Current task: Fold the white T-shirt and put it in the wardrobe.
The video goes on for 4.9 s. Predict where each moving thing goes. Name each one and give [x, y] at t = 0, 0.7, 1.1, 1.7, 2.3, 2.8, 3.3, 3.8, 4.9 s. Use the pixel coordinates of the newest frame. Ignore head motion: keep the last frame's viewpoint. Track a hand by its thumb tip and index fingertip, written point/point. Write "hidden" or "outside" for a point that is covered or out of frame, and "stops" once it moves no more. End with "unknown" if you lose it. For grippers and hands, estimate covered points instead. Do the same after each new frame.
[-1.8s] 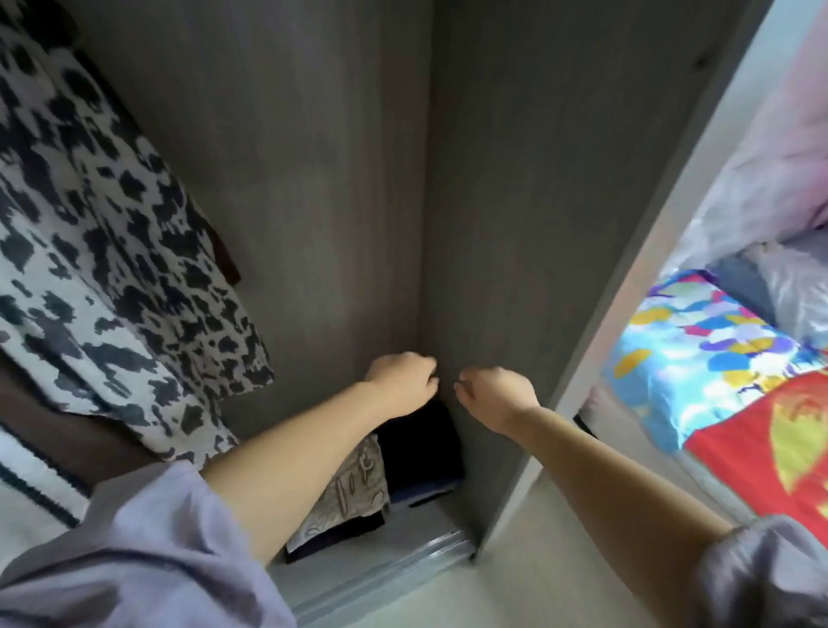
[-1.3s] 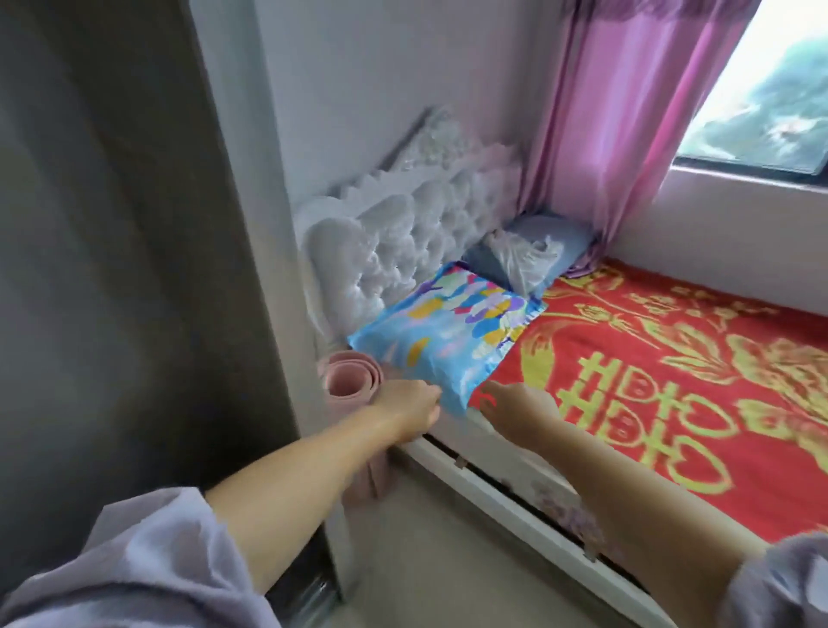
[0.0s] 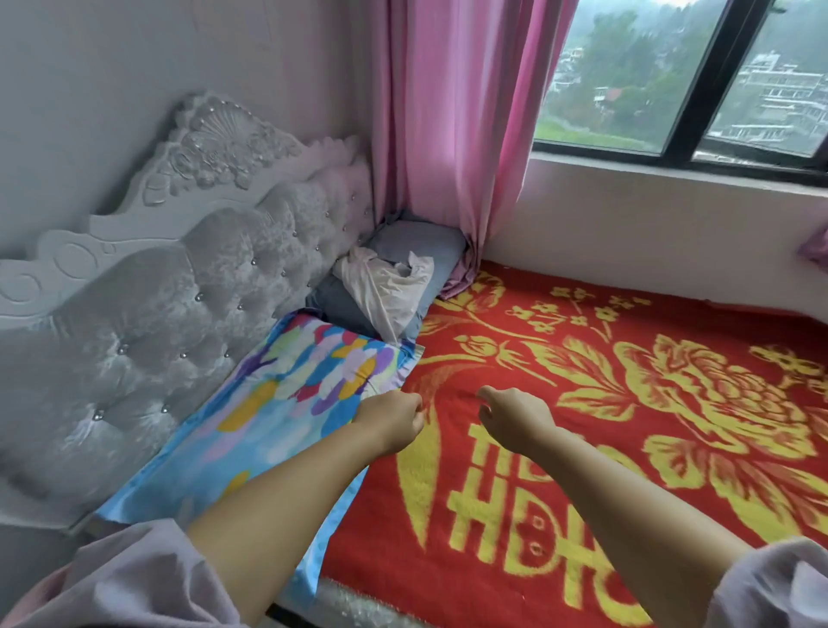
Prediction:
white printed T-shirt: [384, 287] [384, 287] [384, 287] [388, 289] [392, 295] [390, 319] [434, 322] [577, 371] [679, 373]
left hand: [420, 406]/[414, 407] [373, 339]/[371, 344] [375, 337]/[374, 335] [404, 333]/[395, 310] [392, 333]/[395, 337] [385, 334]/[387, 331] [390, 252]/[392, 261] [624, 226]/[631, 245] [780, 292]/[776, 311]
right hand: [480, 398]/[478, 389] [431, 344]/[435, 349] [426, 359]/[426, 361] [419, 367]/[417, 361] [420, 367]/[419, 359] [436, 330]/[431, 329] [497, 253]/[497, 265] [632, 307]/[625, 304] outside/[826, 316]

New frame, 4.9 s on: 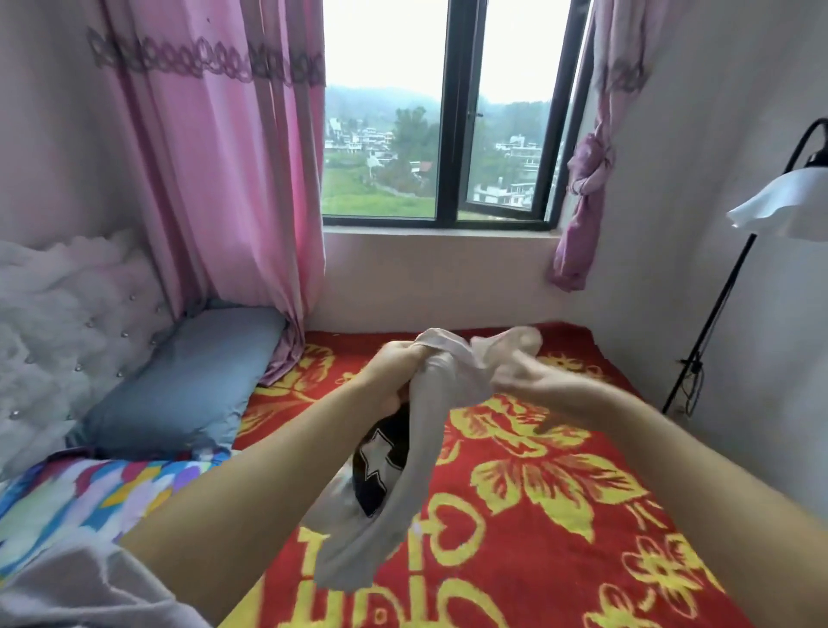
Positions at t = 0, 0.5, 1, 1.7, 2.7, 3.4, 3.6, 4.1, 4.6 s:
white printed T-shirt: [408, 434] [433, 435] [494, 423] [451, 424] [479, 407] [465, 418] [470, 416] [496, 430] [463, 425]
left hand: [445, 347]/[446, 363] [418, 320]/[431, 345] [469, 432]/[477, 335] [481, 330]/[480, 335] [486, 273]/[490, 280] [364, 320]/[382, 320] [436, 333]/[437, 325] [422, 304]/[445, 308] [353, 274]/[371, 275]
right hand: [489, 379]/[489, 355] [453, 338]/[434, 345] [498, 334]/[498, 330] [512, 334]/[522, 350] [484, 261]/[497, 270] [495, 308]/[499, 311] [488, 293]/[491, 299] [569, 330]/[561, 338] [526, 301]/[551, 315]

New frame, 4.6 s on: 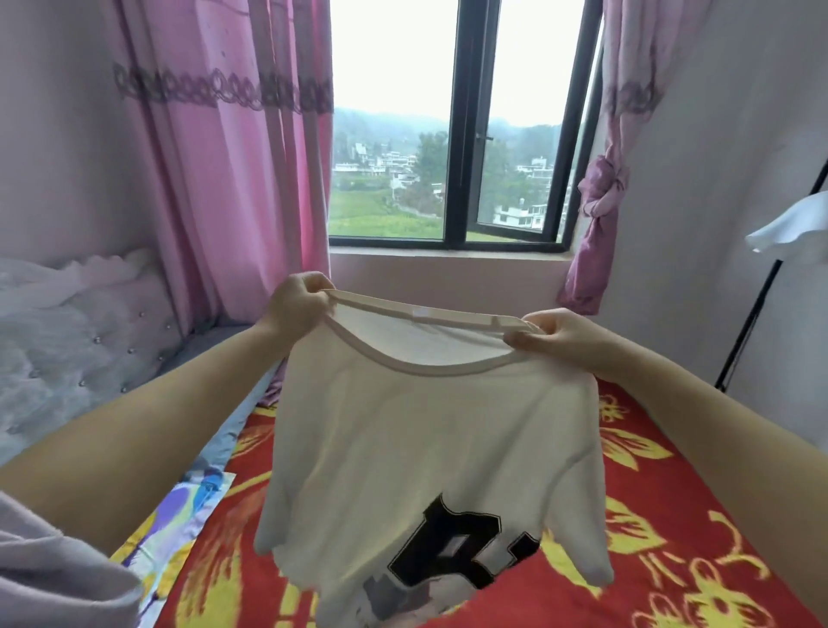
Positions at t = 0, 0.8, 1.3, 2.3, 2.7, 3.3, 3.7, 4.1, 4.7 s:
white printed T-shirt: [433, 466] [425, 493] [437, 451] [560, 342] [481, 534] outside outside outside outside
left hand: [321, 300]/[338, 302] [438, 305]/[446, 316] [451, 326]/[442, 329] [526, 234]/[504, 247] [375, 521]/[384, 520] outside outside outside outside
right hand: [497, 334]/[527, 349] [422, 314]/[420, 319] [477, 334]/[453, 327] [631, 278]/[630, 277] [478, 577]/[473, 573] outside outside outside outside

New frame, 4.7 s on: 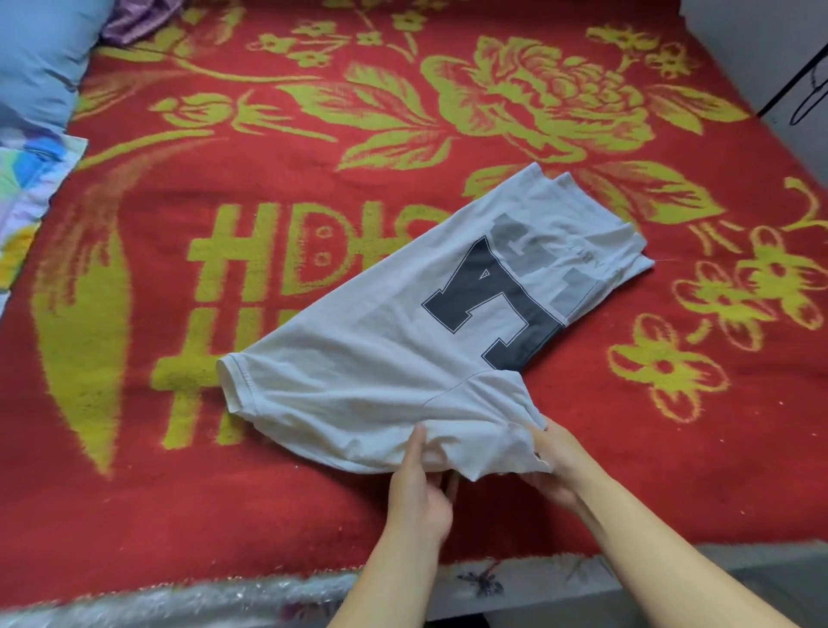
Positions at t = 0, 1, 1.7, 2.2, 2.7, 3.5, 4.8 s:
white printed T-shirt: [446, 324] [442, 337] [446, 326] [461, 314] [506, 277] [517, 268] [482, 295]
left hand: [436, 425]/[438, 424] [470, 461]/[470, 451] [335, 381]/[341, 369] [298, 384]/[267, 362] [350, 271]/[347, 274] [394, 319]/[442, 279] [361, 328]/[366, 344]
right hand: [502, 425]/[499, 416] [504, 430]/[500, 417] [417, 410]/[410, 370] [406, 468]/[370, 431] [471, 387]/[462, 363] [461, 384]/[454, 327] [472, 416]/[436, 387]

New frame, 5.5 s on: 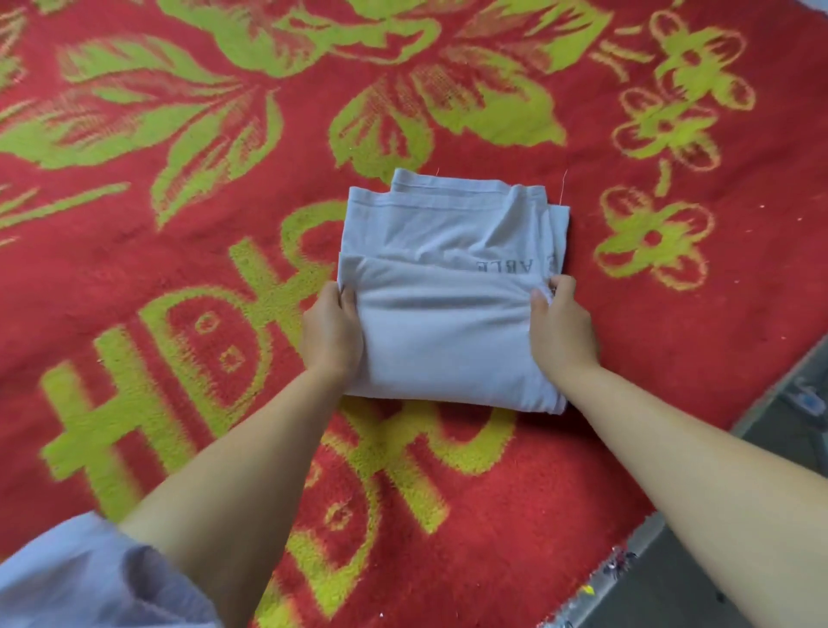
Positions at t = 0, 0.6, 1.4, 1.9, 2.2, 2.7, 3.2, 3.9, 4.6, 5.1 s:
white printed T-shirt: [453, 298] [449, 290] [463, 361] [454, 356] [458, 332] hidden hidden hidden hidden hidden
left hand: [345, 284]/[348, 309] [374, 377]/[422, 330] [359, 292]/[358, 318] [404, 445]/[445, 375] [406, 361]/[441, 326] outside unknown
right hand: [538, 287]/[548, 283] [506, 381]/[462, 334] [545, 296]/[553, 311] [504, 477]/[467, 377] [512, 361]/[467, 318] outside unknown

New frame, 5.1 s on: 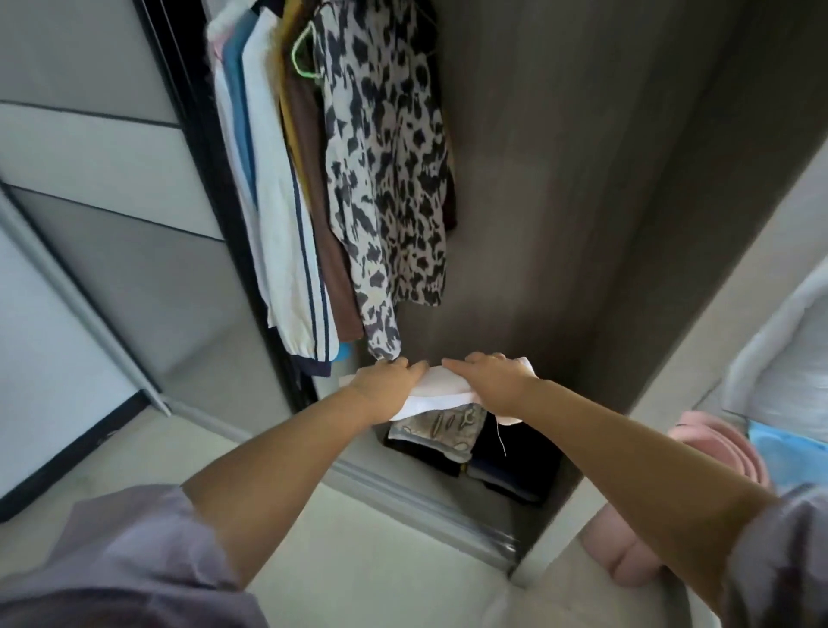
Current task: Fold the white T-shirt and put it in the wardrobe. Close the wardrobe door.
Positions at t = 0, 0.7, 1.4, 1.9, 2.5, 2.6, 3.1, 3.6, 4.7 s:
white printed T-shirt: [437, 388] [439, 401] [445, 409] [444, 411] [444, 411] [444, 411] hidden hidden hidden
grey sliding wardrobe door: [123, 207] [123, 207] [123, 207] [123, 207] [123, 207] [123, 207] [123, 207] outside outside
left hand: [395, 393]/[423, 358] [426, 400]/[432, 393] [430, 430]/[445, 403] [449, 380]/[450, 376] [386, 300]/[392, 297] [362, 278]/[367, 274] [201, 189]/[208, 177] [203, 126]/[178, 100] [357, 176]/[378, 127]
right hand: [483, 386]/[444, 354] [458, 404]/[446, 386] [451, 435]/[453, 405] [464, 383]/[468, 381] [419, 284]/[425, 283] [396, 262]/[402, 265] [220, 160]/[220, 145] [175, 88]/[196, 38] [388, 109]/[419, 56]

